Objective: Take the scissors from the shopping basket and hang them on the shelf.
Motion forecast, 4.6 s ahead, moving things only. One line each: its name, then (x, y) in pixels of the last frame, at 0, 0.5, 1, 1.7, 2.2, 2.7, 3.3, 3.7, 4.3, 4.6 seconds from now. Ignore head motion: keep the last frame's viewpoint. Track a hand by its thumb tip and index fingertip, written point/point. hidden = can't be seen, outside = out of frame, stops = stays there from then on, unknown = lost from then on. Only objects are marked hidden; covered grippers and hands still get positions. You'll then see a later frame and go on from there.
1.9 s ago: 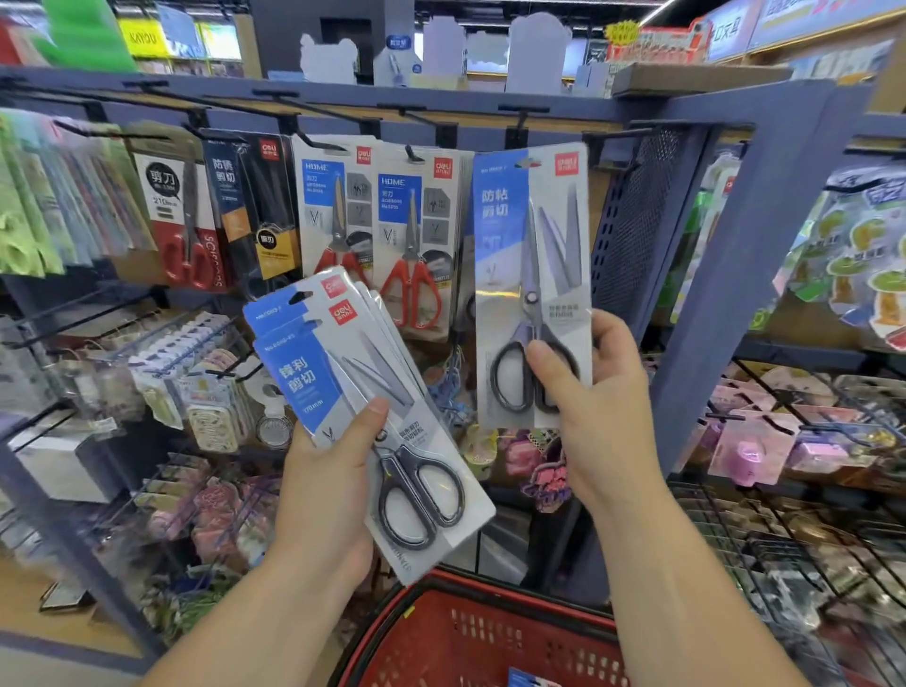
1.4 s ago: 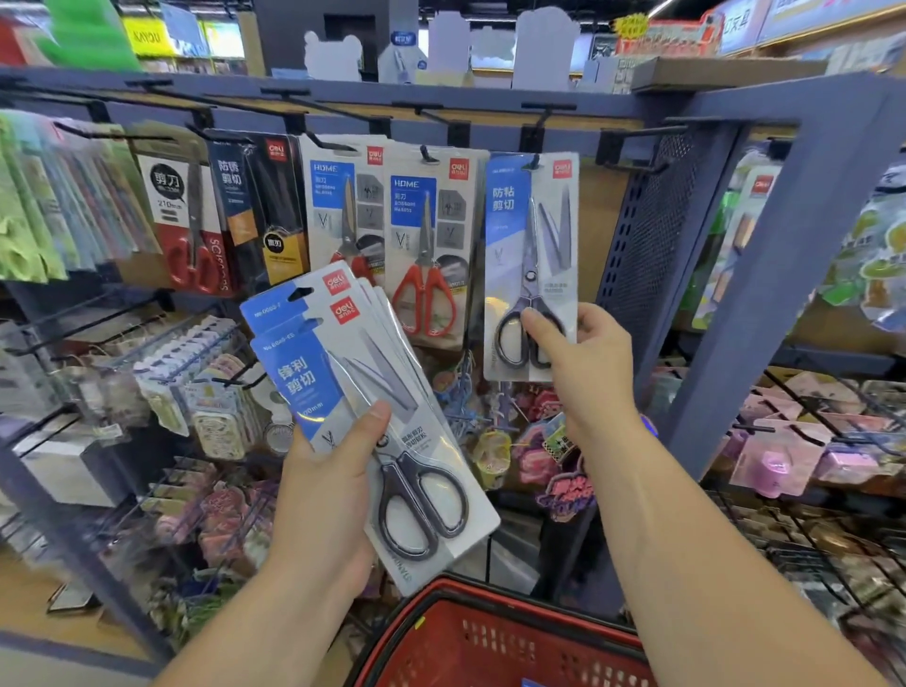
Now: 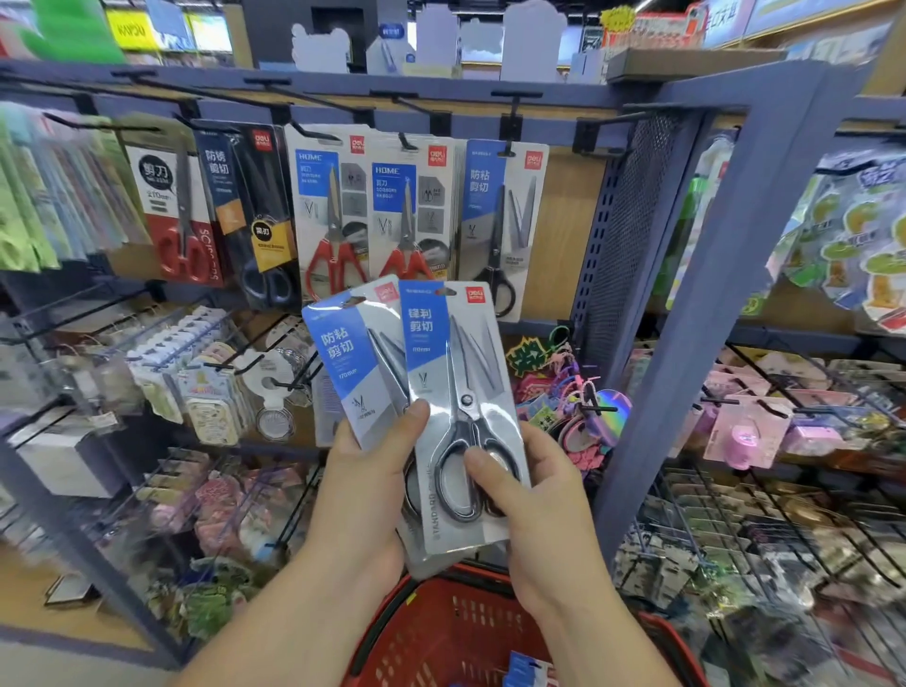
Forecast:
black-handled scissors pack: (462, 414) (491, 402) (479, 237) (477, 237) (488, 212) (488, 212) (488, 212) hidden hidden hidden
black-handled scissors pack: (365, 382) (368, 402) (345, 367) (330, 332) (331, 337) (405, 344) (495, 336) (527, 261) (492, 236) (500, 206)
black-handled scissors pack: hidden hidden hidden hidden hidden hidden (408, 396) (390, 387) (366, 369) (361, 367)
left hand: (426, 407)/(417, 376) (404, 413)/(392, 373) (374, 391)/(357, 353) (367, 372)/(351, 334) (369, 378)/(351, 340) (445, 391)/(424, 350) (443, 429)/(415, 366) (412, 412)/(383, 354) (386, 399)/(354, 337) (382, 396)/(351, 338)
right hand: (452, 459)/(472, 426) (497, 429)/(491, 401) (515, 297)/(514, 292) (511, 299)/(505, 295) (523, 305)/(527, 315) (433, 468)/(473, 405) (501, 409)/(517, 398) (538, 372)/(556, 358) (513, 307)/(526, 312) (508, 316)/(541, 322)

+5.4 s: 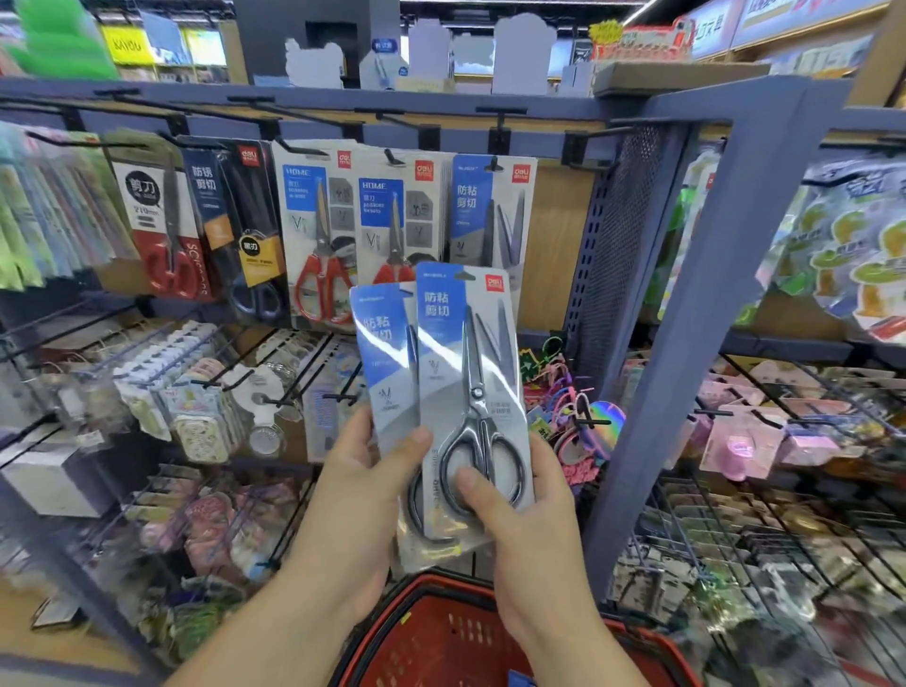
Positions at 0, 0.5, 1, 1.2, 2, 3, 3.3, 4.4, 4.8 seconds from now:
black-handled scissors pack: (473, 401) (483, 393) (503, 273) (494, 275) (492, 239) (492, 239) (492, 239) (492, 239) hidden
black-handled scissors pack: (389, 382) (392, 410) (359, 380) (347, 374) (358, 399) (490, 402) (500, 411) (523, 274) (546, 301)
black-handled scissors pack: hidden hidden hidden hidden hidden (427, 437) (433, 449) (345, 312) (473, 264)
left hand: (422, 432)/(421, 396) (399, 425)/(401, 390) (346, 389)/(351, 356) (335, 389)/(337, 349) (342, 408)/(347, 367) (447, 481)/(453, 435) (426, 478)/(433, 445) (297, 375)/(315, 353) (408, 313)/(431, 301)
right hand: (454, 477)/(479, 424) (486, 463)/(486, 419) (510, 350)/(520, 322) (502, 343)/(511, 330) (450, 374)/(473, 363) (511, 465)/(503, 465) (521, 477)/(520, 451) (553, 340)/(555, 335) (562, 348)/(562, 342)

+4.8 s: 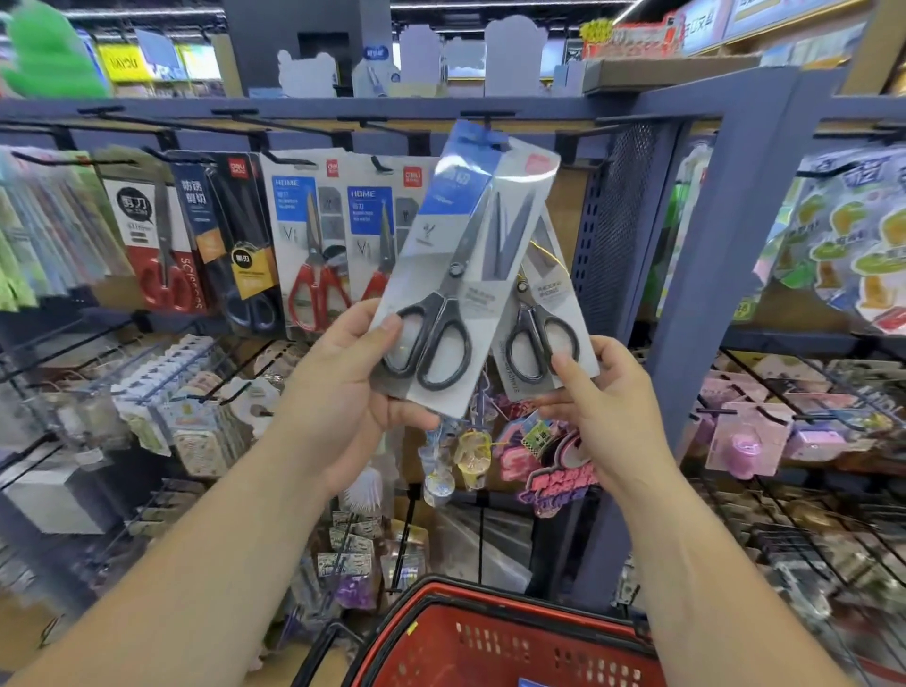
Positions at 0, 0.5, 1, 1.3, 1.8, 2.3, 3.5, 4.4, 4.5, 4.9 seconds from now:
black-handled scissors pack: (541, 305) (539, 292) (536, 292) (532, 273) hidden hidden hidden hidden hidden hidden
black-handled scissors pack: (464, 269) (456, 283) (476, 275) (481, 259) (485, 258) (480, 302) hidden hidden hidden hidden
left hand: (399, 322)/(422, 309) (403, 332)/(424, 322) (446, 352)/(458, 349) (457, 336)/(453, 334) (458, 343)/(466, 358) (415, 611)/(397, 579) outside outside/(491, 661) outside/(483, 649) outside
right hand: (559, 352)/(559, 345) (562, 358)/(557, 340) (537, 351)/(526, 352) (525, 327)/(515, 336) (519, 327)/(511, 343) (520, 616)/(527, 614) outside (537, 629)/(541, 610) (535, 622)/(540, 605) (509, 610)/(501, 660)

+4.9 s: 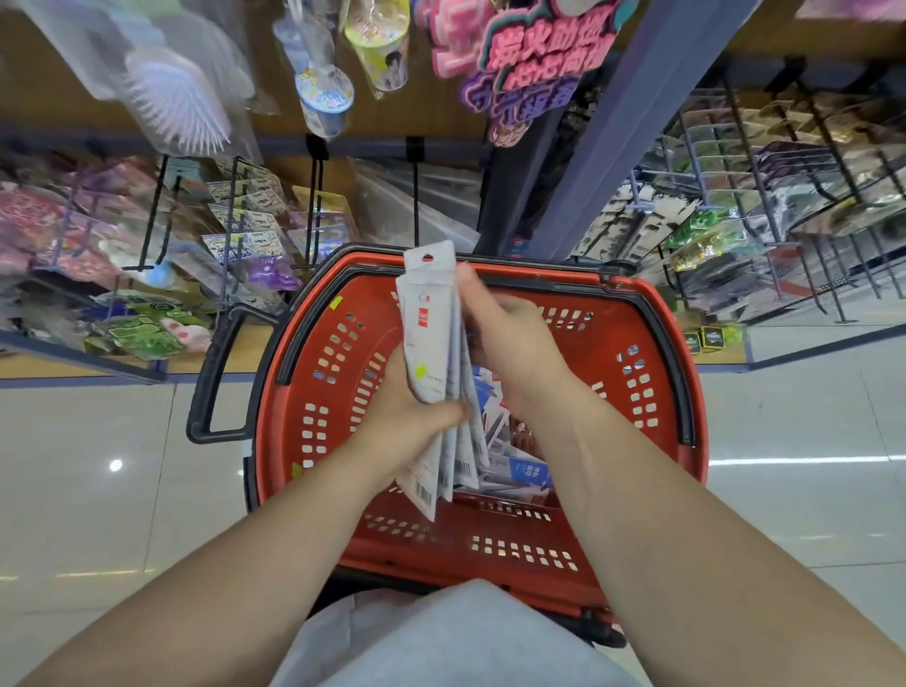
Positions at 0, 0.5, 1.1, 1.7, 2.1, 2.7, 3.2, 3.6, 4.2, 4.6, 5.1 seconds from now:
stack of scissors packs: (436, 375) (409, 373) (394, 409) (320, 399) (339, 396) (391, 437) (324, 403) (332, 411) (312, 352) (365, 397) (346, 463)
black-handled scissors pack: hidden hidden (483, 398) (460, 427) (503, 393) (455, 456) (378, 411) (385, 417) (369, 369) (423, 393) (410, 388)
red-handled scissors pack: hidden hidden hidden hidden hidden hidden hidden hidden (506, 445) (484, 486) (456, 481)
left hand: (465, 408)/(438, 346) (413, 342)/(447, 357) (401, 399)/(397, 380) (336, 398)/(327, 369) (356, 395)/(350, 369) (432, 420)/(432, 403) (372, 412)/(360, 381) (379, 421)/(370, 389) (365, 369)/(344, 328) (424, 423)/(425, 365) (404, 441)/(412, 410)
right hand: (451, 267)/(442, 321) (423, 364)/(416, 341) (426, 402)/(410, 386) (475, 411)/(487, 401) (529, 361)/(525, 356) (472, 364)/(464, 357) (491, 468)/(501, 439) (511, 464)/(510, 466) (530, 404)/(525, 410) (491, 415)/(494, 419) (469, 441)/(507, 378)

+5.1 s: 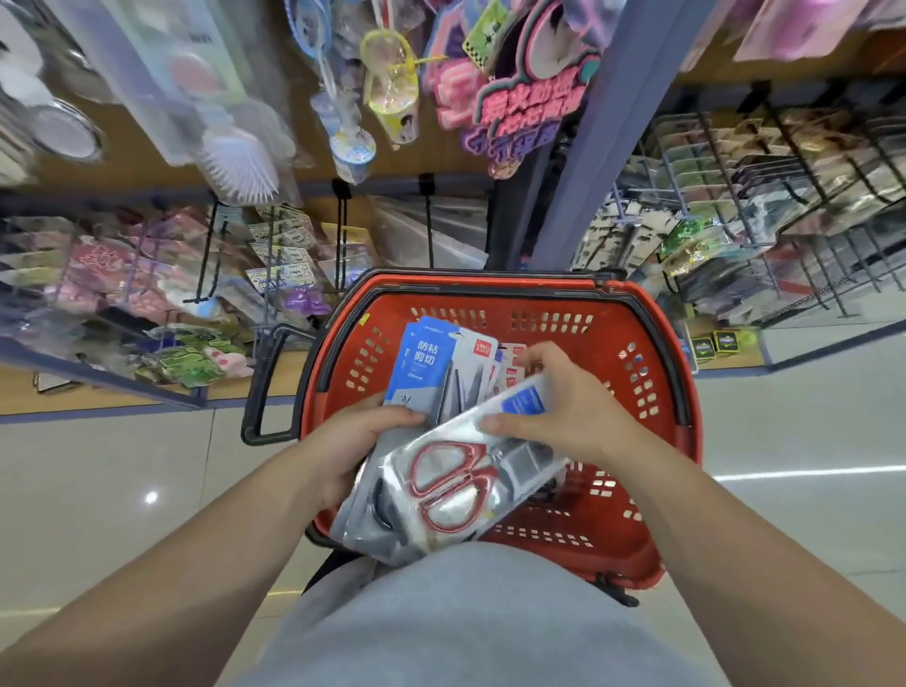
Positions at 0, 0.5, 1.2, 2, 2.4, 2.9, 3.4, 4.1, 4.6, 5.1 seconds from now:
stack of scissors packs: (379, 453) (375, 473) (375, 499) (371, 484) (377, 478) (382, 512) (318, 498) (91, 294) outside outside
black-handled scissors pack: (432, 382) (436, 367) (449, 350) (406, 398) (373, 388) (369, 401) (243, 367) outside hidden hidden
red-handled scissors pack: (474, 460) (499, 434) (491, 389) (574, 354) (517, 435) (491, 475) (433, 437) (394, 184) outside outside
black-handled scissors pack: hidden (426, 516) (472, 469) (448, 464) (438, 389) (426, 383) (302, 376) outside outside hidden
left hand: (429, 429)/(434, 406) (430, 446)/(436, 405) (433, 481)/(452, 422) (406, 512)/(421, 441) (413, 448)/(409, 423) (430, 496)/(429, 474) (323, 421)/(351, 394) (53, 170)/(23, 111) outside outside
right hand: (483, 425)/(514, 373) (524, 393)/(520, 352) (530, 380)/(547, 365) (627, 295)/(611, 297) (532, 339)/(532, 349) (457, 374)/(456, 367) (383, 427)/(410, 371) (402, 107)/(378, 64) unknown

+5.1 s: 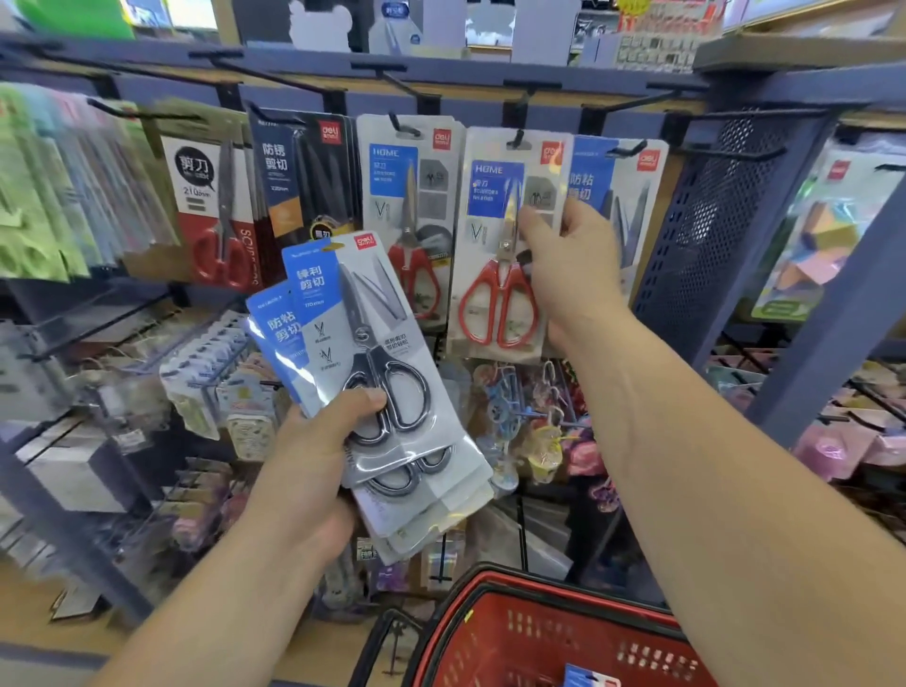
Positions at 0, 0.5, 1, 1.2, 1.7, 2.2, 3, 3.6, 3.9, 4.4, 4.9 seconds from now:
stack of scissors packs: (379, 460) (388, 510) (394, 623) (419, 596) (485, 584) (494, 450) (511, 432) (511, 462) (519, 467) (500, 441) (475, 437)
black-handled scissors pack: (290, 347) (312, 404) (359, 491) (403, 552) (487, 560) (503, 428) (519, 405) (555, 422) (605, 403) (655, 282) (598, 252)
black-handled scissors pack: (368, 354) (383, 411) (420, 507) (463, 505) (598, 512) (679, 351) (620, 257) (620, 257) (620, 257) (620, 257) hidden
left hand: (386, 402)/(386, 363) (404, 480)/(404, 425) (426, 545)/(435, 501) (434, 537)/(443, 496) (503, 552)/(489, 509) (539, 437)/(494, 387) (541, 412)/(511, 359) (570, 423)/(542, 380) (547, 438)/(527, 395) (514, 417)/(505, 376) (489, 416)/(467, 373)
right hand: (521, 207)/(517, 218) (446, 380)/(480, 362) (449, 528)/(445, 495) (490, 524)/(482, 494) (632, 537)/(610, 494) (694, 405)/(688, 372) (628, 328)/(652, 312) (573, 482)/(583, 429) (641, 458)/(625, 422) (682, 352)/(684, 327) (612, 309)/(635, 303)

